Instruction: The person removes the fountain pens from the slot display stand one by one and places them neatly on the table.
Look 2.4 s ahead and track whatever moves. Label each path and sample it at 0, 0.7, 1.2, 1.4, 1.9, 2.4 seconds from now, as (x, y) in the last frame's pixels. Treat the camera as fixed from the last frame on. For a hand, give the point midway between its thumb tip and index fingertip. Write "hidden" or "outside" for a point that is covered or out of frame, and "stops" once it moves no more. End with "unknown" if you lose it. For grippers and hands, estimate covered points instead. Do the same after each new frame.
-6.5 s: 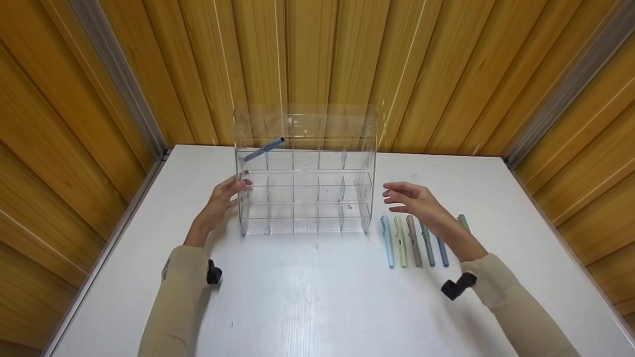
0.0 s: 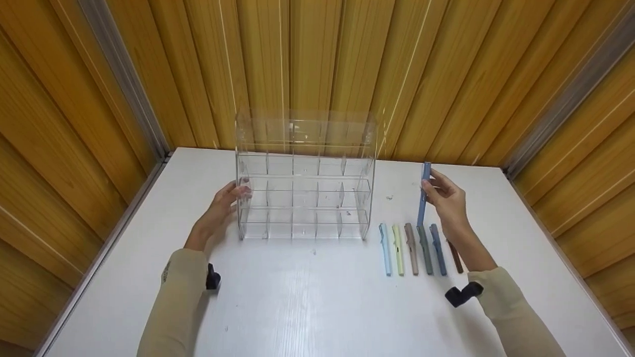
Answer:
blue fountain pen: hidden (454, 207) (472, 223) (479, 226) (482, 240) (482, 251)

